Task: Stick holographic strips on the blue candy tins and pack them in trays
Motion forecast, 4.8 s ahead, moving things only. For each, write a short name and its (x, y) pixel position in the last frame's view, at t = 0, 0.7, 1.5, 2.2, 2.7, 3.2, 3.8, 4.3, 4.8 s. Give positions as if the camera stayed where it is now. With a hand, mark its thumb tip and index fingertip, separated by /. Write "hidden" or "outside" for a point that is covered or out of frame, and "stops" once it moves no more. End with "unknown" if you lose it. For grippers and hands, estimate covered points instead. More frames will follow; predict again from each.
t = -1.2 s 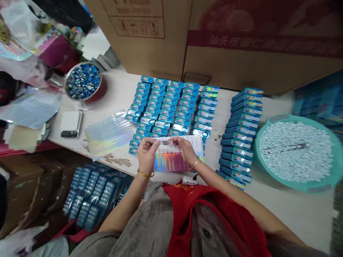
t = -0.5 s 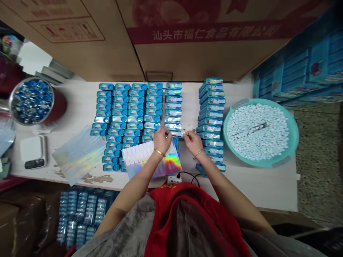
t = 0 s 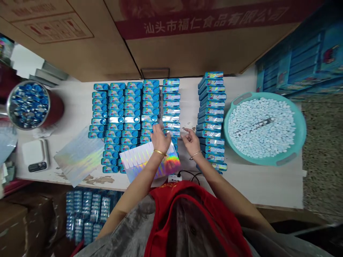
holographic sticker sheet: (150, 161) (150, 164) (148, 217) outside (132, 188) (127, 164) (126, 156) (126, 157) (126, 154)
holographic strip: hidden hidden hidden hidden hidden hidden hidden (145, 117) (112, 129)
left hand: (167, 133)/(166, 129) (127, 169)/(121, 165) outside/(112, 241) outside (114, 168)/(105, 157) (136, 138)/(138, 135) (145, 136)/(146, 137) (139, 130)/(144, 117) (129, 147)/(115, 128)
right hand: (182, 135)/(181, 132) (170, 163)/(171, 153) (182, 216)/(187, 184) outside (146, 171)/(154, 176) (142, 135)/(148, 140) (145, 126)/(148, 131) (142, 129)/(147, 131) (147, 129)/(148, 129)

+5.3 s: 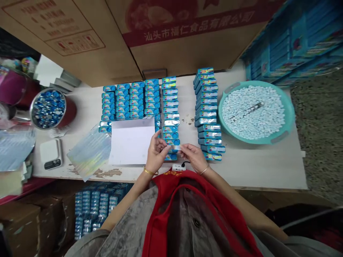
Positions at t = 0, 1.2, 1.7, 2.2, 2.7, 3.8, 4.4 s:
holographic strip: (176, 148) (172, 128) stops
holographic strip: (160, 131) (158, 110) (173, 129) (174, 134) (172, 134) hidden hidden
left hand: (170, 146)/(161, 130) (168, 127)/(158, 111) (174, 132)/(171, 130) (169, 134)/(169, 135) (168, 135)/(162, 130) (138, 124)/(141, 123) (134, 129)/(134, 124)
right hand: (184, 144)/(180, 149) (179, 129)/(179, 128) (191, 126)/(184, 131) (182, 133)/(183, 138) (181, 136)/(178, 135) (142, 122)/(147, 128) (147, 117)/(157, 123)

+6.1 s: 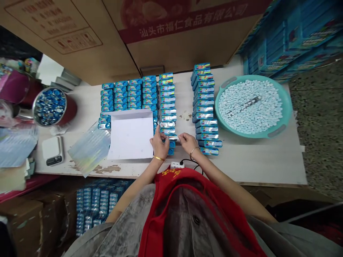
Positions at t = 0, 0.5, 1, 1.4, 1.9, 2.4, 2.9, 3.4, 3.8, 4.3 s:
holographic sticker sheet: (131, 134) (131, 134) (131, 134) (131, 134) (131, 134) (131, 134) (131, 134) (132, 138) (131, 142) (131, 141)
holographic strip: (159, 124) (157, 122) (174, 132) (174, 142) (173, 143) (172, 144) (168, 146) stops
left hand: (167, 138)/(159, 124) (167, 138)/(156, 124) (168, 139)/(165, 136) (170, 144)/(167, 145) (171, 144)/(168, 146) (166, 143)/(166, 146) (167, 142)/(161, 136) (136, 117)/(137, 112) (133, 120)/(134, 119) (131, 129)/(133, 129)
right hand: (178, 136)/(179, 140) (179, 139)/(177, 137) (185, 135)/(180, 138) (183, 140)/(181, 147) (180, 142)/(181, 147) (177, 142)/(179, 147) (175, 150)/(172, 150) (162, 117)/(162, 114) (139, 118)/(140, 119) (142, 116)/(142, 119)

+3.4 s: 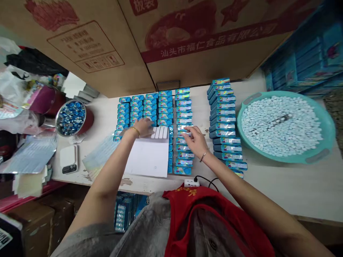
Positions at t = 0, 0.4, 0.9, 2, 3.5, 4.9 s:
row of blue candy tins: (184, 129) (184, 129) (184, 129) (184, 129) (180, 135) (200, 132)
holographic strip: hidden hidden (150, 138) (190, 171) (186, 170) (210, 167)
left hand: (153, 131)/(153, 125) (150, 133)/(151, 133) (149, 143)/(150, 143) (183, 170)/(182, 172) (185, 172)/(190, 149) (211, 171)/(213, 148)
right hand: (183, 133)/(182, 130) (157, 132)/(157, 133) (158, 130)/(158, 132) (199, 172)/(200, 178) (169, 105)/(173, 93) (190, 102)/(189, 93)

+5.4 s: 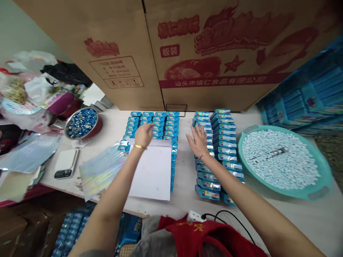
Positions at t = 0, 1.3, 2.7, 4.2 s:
holographic sticker sheet: (151, 169) (156, 152) (155, 146) (151, 151)
holographic strip: hidden (154, 136) (175, 111) (173, 113)
left hand: (156, 132)/(158, 129) (156, 134)/(154, 136) (170, 110)/(170, 110) (167, 115)/(168, 113)
right hand: (187, 135)/(190, 126) (165, 132)/(164, 134) (180, 109)/(179, 115) (163, 137)/(166, 127)

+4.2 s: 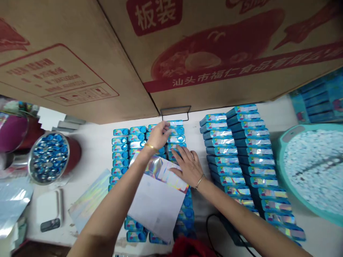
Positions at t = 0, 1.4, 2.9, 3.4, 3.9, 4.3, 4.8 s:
holographic sticker sheet: (157, 198) (176, 208) (173, 205) stops
holographic strip: hidden hidden (173, 148) (178, 131) stops
holographic strip: hidden hidden (157, 118) (166, 109) (166, 108) (163, 123) (182, 137)
left hand: (168, 132)/(169, 127) (161, 174)/(166, 168) (169, 144)/(157, 127) (172, 131)/(166, 115) (172, 131)/(164, 114) (171, 129)/(165, 121) (176, 137)/(173, 140)
right hand: (169, 168)/(171, 151) (169, 165)/(170, 168) (180, 151)/(179, 153) (186, 131)/(187, 138) (185, 131)/(184, 129) (189, 138)/(185, 133) (191, 135)/(192, 143)

